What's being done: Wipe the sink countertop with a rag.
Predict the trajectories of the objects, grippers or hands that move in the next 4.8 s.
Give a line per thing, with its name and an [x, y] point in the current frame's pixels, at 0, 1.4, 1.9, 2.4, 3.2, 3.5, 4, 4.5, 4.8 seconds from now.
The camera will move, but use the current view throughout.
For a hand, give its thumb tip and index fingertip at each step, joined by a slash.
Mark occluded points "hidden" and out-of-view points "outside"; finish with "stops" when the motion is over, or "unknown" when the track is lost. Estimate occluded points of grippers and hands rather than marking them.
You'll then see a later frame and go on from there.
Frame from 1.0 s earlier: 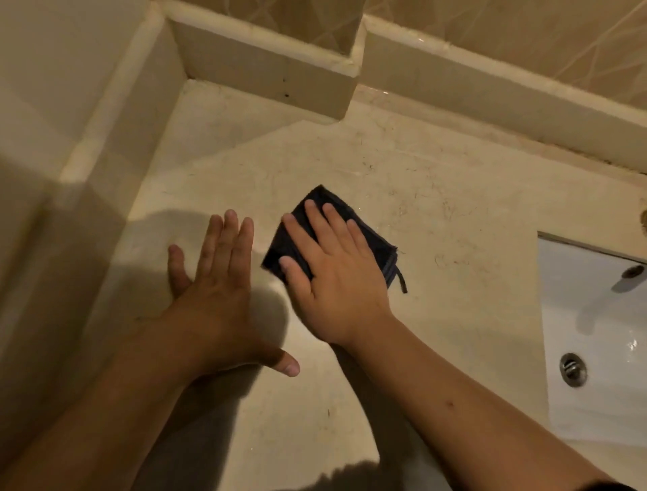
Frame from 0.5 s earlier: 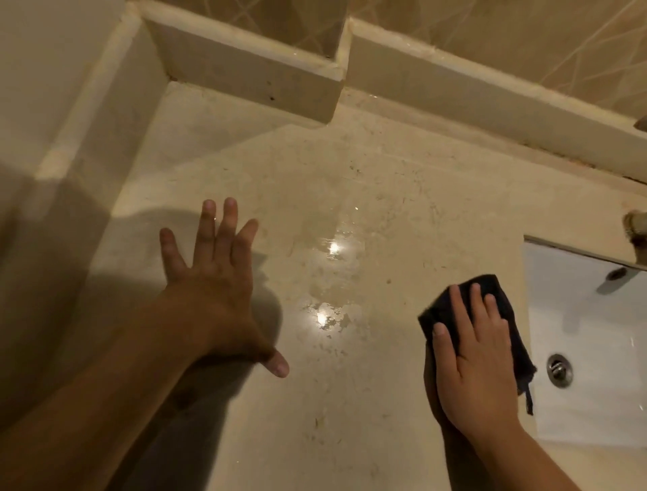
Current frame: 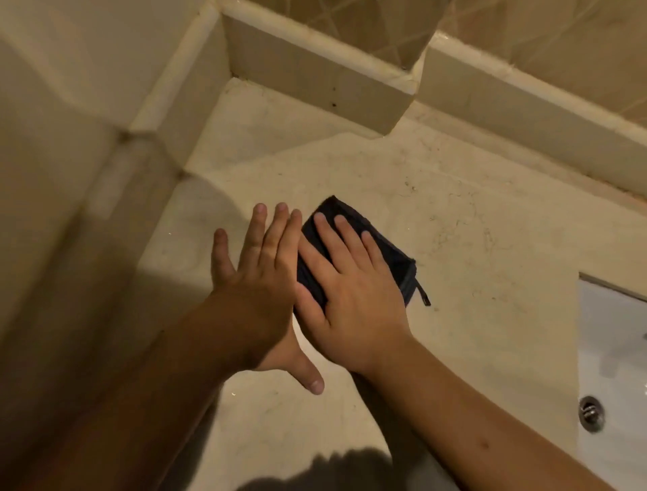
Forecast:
dark rag: [352, 253] [383, 228] [449, 352] [426, 368] [397, 269] [528, 303] [356, 345] [542, 363] [447, 343]
left hand: [333, 391]/[290, 207] [342, 382]/[291, 206] [346, 385]/[298, 208] [363, 433]/[316, 256] [368, 429]/[316, 250] [374, 424]/[324, 248] [359, 451]/[314, 276] [373, 466]/[329, 288] outside/[323, 310]
right hand: [297, 280]/[300, 230] [341, 234]/[343, 196] [414, 343]/[396, 309] [448, 311]/[442, 282] [393, 256]/[392, 241] [536, 284]/[530, 276] [309, 325]/[306, 316] [552, 348]/[549, 340] [447, 326]/[447, 317]

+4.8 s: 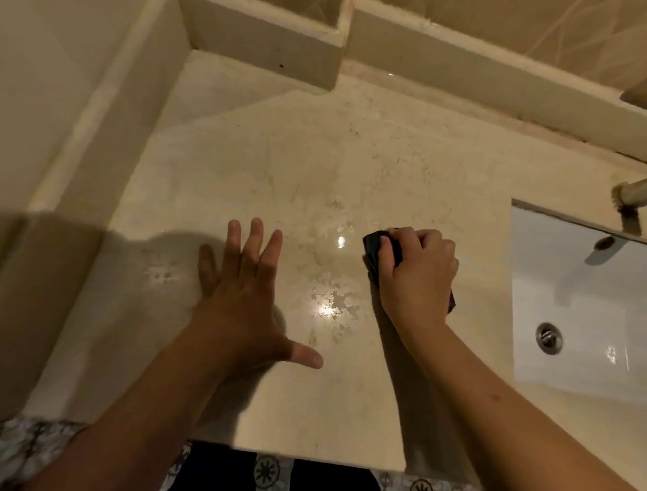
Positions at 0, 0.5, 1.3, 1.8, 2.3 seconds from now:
dark rag: [392, 258] [436, 263] [430, 301] [367, 379] [460, 373]
left hand: [329, 363]/[277, 225] [324, 381]/[282, 227] [369, 412]/[310, 265] [394, 423]/[321, 308] [389, 419]/[324, 306]
right hand: [389, 242]/[392, 238] [435, 245]/[437, 247] [431, 286]/[432, 281] [354, 372]/[357, 365] [460, 351]/[458, 331]

